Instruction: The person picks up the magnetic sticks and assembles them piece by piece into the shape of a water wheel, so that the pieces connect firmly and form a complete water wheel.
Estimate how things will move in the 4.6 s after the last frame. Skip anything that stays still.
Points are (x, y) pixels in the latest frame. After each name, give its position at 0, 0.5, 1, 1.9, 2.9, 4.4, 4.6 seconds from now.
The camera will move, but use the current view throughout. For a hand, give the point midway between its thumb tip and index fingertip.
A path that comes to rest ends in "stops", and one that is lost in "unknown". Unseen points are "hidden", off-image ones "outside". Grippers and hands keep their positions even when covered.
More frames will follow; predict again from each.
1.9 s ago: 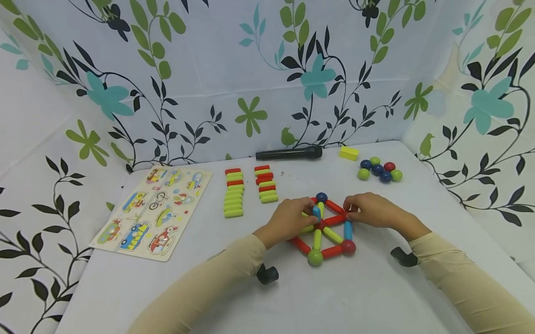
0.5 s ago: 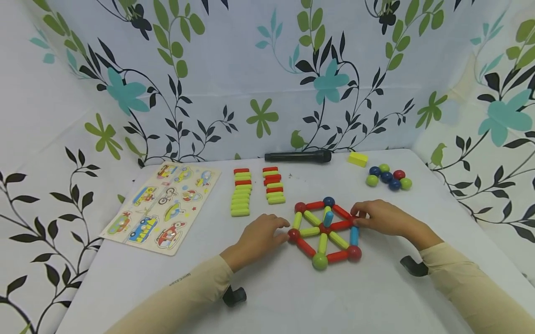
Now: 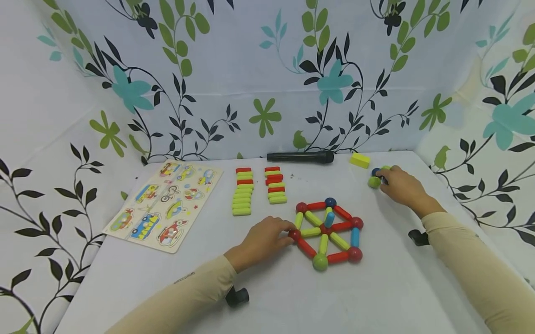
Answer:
hexagonal magnetic wheel structure: (325, 232) (325, 232) (325, 232) (325, 232) (312, 239) (300, 243) (300, 243)
green magnetic ball: (374, 183) (371, 186) (335, 199) (331, 210) (319, 217) (306, 223) (306, 223)
left hand: (290, 238) (291, 239) (294, 237) (293, 237) (278, 244) (265, 249) (265, 249)
right hand: (372, 184) (365, 186) (330, 199) (324, 211) (323, 195) (275, 202) (274, 203)

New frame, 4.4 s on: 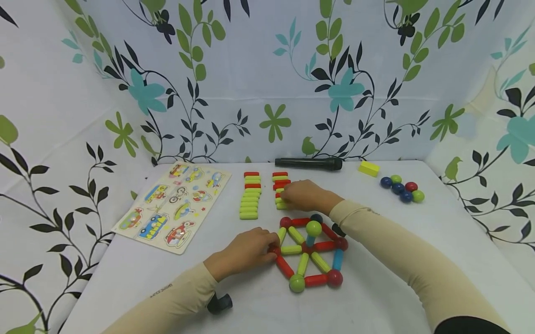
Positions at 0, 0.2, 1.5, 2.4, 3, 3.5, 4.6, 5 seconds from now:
yellow-green magnetic stick: (283, 206) (283, 206) (318, 204) stops
yellow-green magnetic stick: (279, 200) (279, 200) (279, 200) (279, 200) (285, 201) (295, 202) (318, 214) (318, 215)
right hand: (282, 206) (281, 208) (313, 205) (306, 191) (287, 203) (292, 204) (312, 204) (312, 206)

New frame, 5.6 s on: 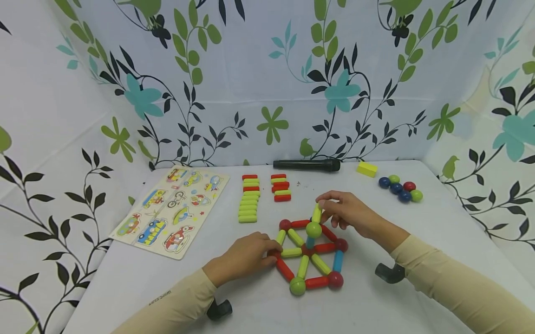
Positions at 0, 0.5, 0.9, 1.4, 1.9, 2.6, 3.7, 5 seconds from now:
green magnetic ball: (416, 196) (416, 196) (415, 195) (414, 184) (325, 193) (318, 199) stops
left hand: (274, 257) (274, 257) (274, 257) (274, 257) (274, 257) (274, 257) (272, 203) (282, 206)

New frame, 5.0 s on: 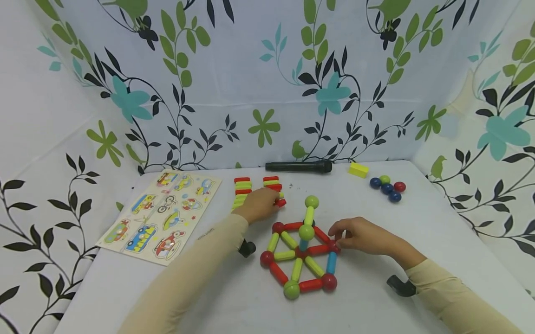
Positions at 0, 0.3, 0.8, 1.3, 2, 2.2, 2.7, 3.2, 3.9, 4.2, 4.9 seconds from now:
red magnetic stick: (280, 202) (282, 212) (279, 216) stops
yellow-green magnetic stick: (281, 196) (281, 196) (281, 196) (281, 196) (277, 196) (279, 196) (276, 203) (275, 192) (296, 223) (293, 220) (292, 220)
left hand: (274, 208) (278, 215) (275, 219) (277, 220) (268, 196) (272, 197) (271, 204) (270, 196) (291, 225) (285, 220) (268, 257)
right hand: (327, 240) (327, 240) (327, 240) (327, 240) (327, 240) (327, 241) (327, 241) (327, 242) (327, 242) (328, 242) (379, 193)

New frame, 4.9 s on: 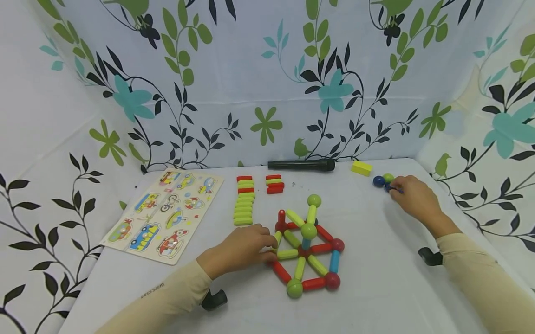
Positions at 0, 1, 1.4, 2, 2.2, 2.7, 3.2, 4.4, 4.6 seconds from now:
dark blue magnetic ball: hidden (400, 190) (356, 157) (281, 200) (281, 203) stops
right hand: (383, 191) (393, 191) (352, 159) (273, 202) (273, 205) (276, 198) (307, 181) (277, 193) (276, 194)

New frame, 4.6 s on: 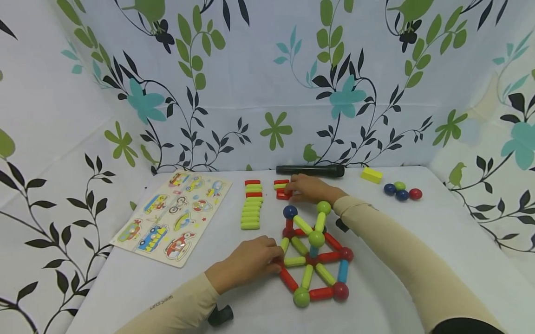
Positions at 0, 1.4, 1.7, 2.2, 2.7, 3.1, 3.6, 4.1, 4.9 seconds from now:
red magnetic stick: (283, 197) (303, 208) stops
red magnetic stick: (282, 191) (282, 191) (282, 191) (282, 191) (282, 191) (282, 191) (284, 191) (285, 191) (311, 179)
right hand: (284, 199) (300, 209) (300, 211) (299, 208) (340, 172) (314, 180) (285, 194) (283, 195) (308, 185)

